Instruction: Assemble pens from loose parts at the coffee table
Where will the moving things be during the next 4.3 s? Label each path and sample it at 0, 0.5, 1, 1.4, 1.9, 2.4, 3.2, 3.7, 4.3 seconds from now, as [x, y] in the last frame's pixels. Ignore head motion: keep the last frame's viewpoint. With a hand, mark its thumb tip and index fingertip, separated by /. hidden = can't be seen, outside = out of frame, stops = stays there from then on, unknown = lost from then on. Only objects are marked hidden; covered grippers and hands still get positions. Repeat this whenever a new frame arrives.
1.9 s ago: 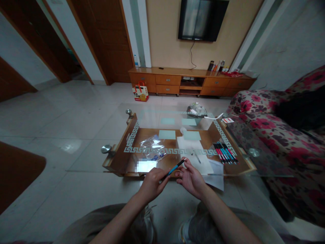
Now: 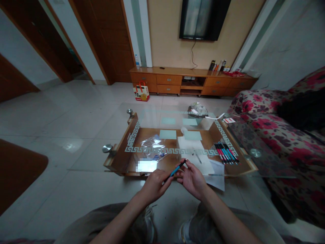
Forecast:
left hand: [172, 180]/[175, 176] [171, 178]/[172, 181] [172, 180]/[171, 185] [173, 182]/[174, 182] [169, 176]/[172, 172] [169, 176]/[172, 172] [166, 172]/[171, 169] stops
right hand: [186, 162]/[183, 161] [185, 161]/[182, 161] [183, 163]/[178, 163] [180, 165]/[176, 165] [190, 162]/[190, 153] [191, 160]/[189, 153] [189, 158]/[187, 156] [188, 159]/[187, 158] [186, 161]/[184, 159]

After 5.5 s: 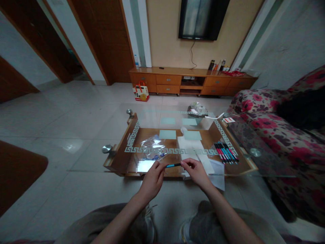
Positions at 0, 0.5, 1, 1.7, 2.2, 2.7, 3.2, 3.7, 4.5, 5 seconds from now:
blue pen with black grip: [172, 165] [174, 166] [174, 166] [173, 165] [174, 167] [175, 169] [178, 172] [179, 170] hidden hidden
left hand: [164, 169]/[170, 165] [166, 171]/[171, 165] [166, 171]/[171, 164] [165, 170]/[170, 163] [165, 172]/[171, 165] [171, 179]/[175, 168] [174, 189]/[178, 176] [176, 193]/[178, 172] [185, 187]/[190, 178] [191, 187]/[190, 179]
right hand: [182, 163]/[181, 165] [188, 158]/[184, 167] [187, 159]/[185, 168] [185, 161]/[185, 165] [183, 162]/[185, 171] [181, 163]/[179, 165] [181, 163]/[183, 168] [180, 164]/[179, 161] [219, 151]/[225, 147] [222, 153]/[227, 150]

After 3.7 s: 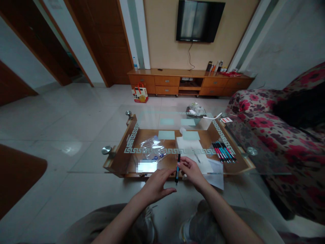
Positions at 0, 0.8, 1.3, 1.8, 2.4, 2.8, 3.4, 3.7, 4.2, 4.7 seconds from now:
bunch of blue and pink pens: [224, 152] [221, 147] [224, 149] [216, 149] [202, 150] [189, 152] [188, 152] [188, 154] [173, 148] [129, 142]
left hand: [175, 192]/[177, 171] [184, 185]/[188, 177] [189, 185]/[188, 178] [178, 173]/[177, 170] [188, 152]/[189, 155] [178, 150]/[183, 150] [181, 152]/[185, 154] [188, 157]/[190, 162] [174, 154]/[174, 151] [131, 148]/[126, 146]
right hand: [178, 163]/[178, 161] [216, 150]/[223, 146] [220, 152]/[225, 149] unknown

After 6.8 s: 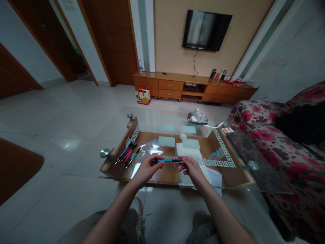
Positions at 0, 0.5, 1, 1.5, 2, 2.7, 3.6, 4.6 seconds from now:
left hand: [164, 162]/[164, 160] [164, 160]/[165, 157] [161, 161]/[162, 157] [161, 163]/[161, 158] [160, 162]/[161, 160] [157, 158]/[157, 170] [161, 165]/[162, 159] [160, 161]/[159, 172]
right hand: [184, 157]/[179, 158] [182, 158]/[180, 162] [183, 157]/[183, 167] [182, 157]/[182, 168] [181, 158]/[181, 170] [181, 159]/[180, 171] [181, 159]/[184, 169] [181, 159]/[183, 170]

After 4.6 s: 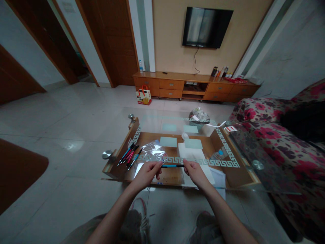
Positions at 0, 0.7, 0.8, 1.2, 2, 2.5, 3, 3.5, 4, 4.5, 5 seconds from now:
blue pen with black grip: [171, 166] [169, 165] [169, 164] [169, 164] [167, 162] [164, 161] [164, 161] [167, 165] [169, 169] stops
left hand: [162, 163]/[161, 174] [160, 160]/[163, 167] [162, 162]/[164, 161] [162, 164]/[163, 167] [159, 162]/[161, 168] [157, 161]/[159, 167] [158, 161]/[159, 167] [161, 166]/[163, 165] [163, 170]/[165, 168] stops
right hand: [184, 160]/[186, 171] [182, 163]/[180, 162] [182, 162]/[180, 163] [182, 162]/[180, 163] [190, 158]/[188, 156] [190, 164]/[188, 162] [190, 165]/[188, 162] [186, 156]/[183, 160] [179, 161]/[180, 178] [178, 164]/[178, 175] [178, 165]/[176, 173]

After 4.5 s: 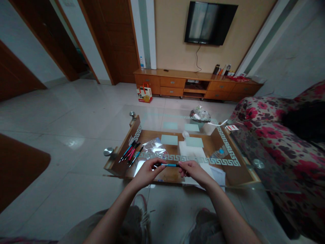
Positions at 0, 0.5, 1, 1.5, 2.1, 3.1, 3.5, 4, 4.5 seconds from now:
blue pen with black grip: [171, 165] [171, 165] [171, 165] [171, 166] [171, 165] [162, 155] [163, 156] [164, 157] [170, 163]
left hand: [165, 166]/[166, 165] [165, 166]/[167, 164] [165, 166]/[167, 165] [165, 166]/[167, 166] [165, 165]/[166, 170] [158, 156]/[159, 158] [158, 157]/[159, 159] [159, 158]/[160, 159] [164, 164]/[166, 162]
right hand: [180, 161]/[180, 172] [179, 162]/[178, 171] [179, 162]/[178, 171] [180, 163]/[179, 172] [181, 163]/[180, 170] [198, 163]/[194, 158] [195, 164]/[192, 158] [194, 157]/[194, 152] [184, 157]/[181, 168]

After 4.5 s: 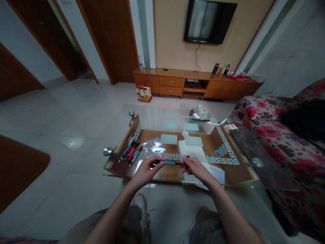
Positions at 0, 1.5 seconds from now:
blue pen with black grip: [169, 163] [168, 180]
left hand: [164, 163]/[165, 161] [169, 185]/[171, 183]
right hand: [183, 156]/[180, 167] [173, 172]/[176, 186]

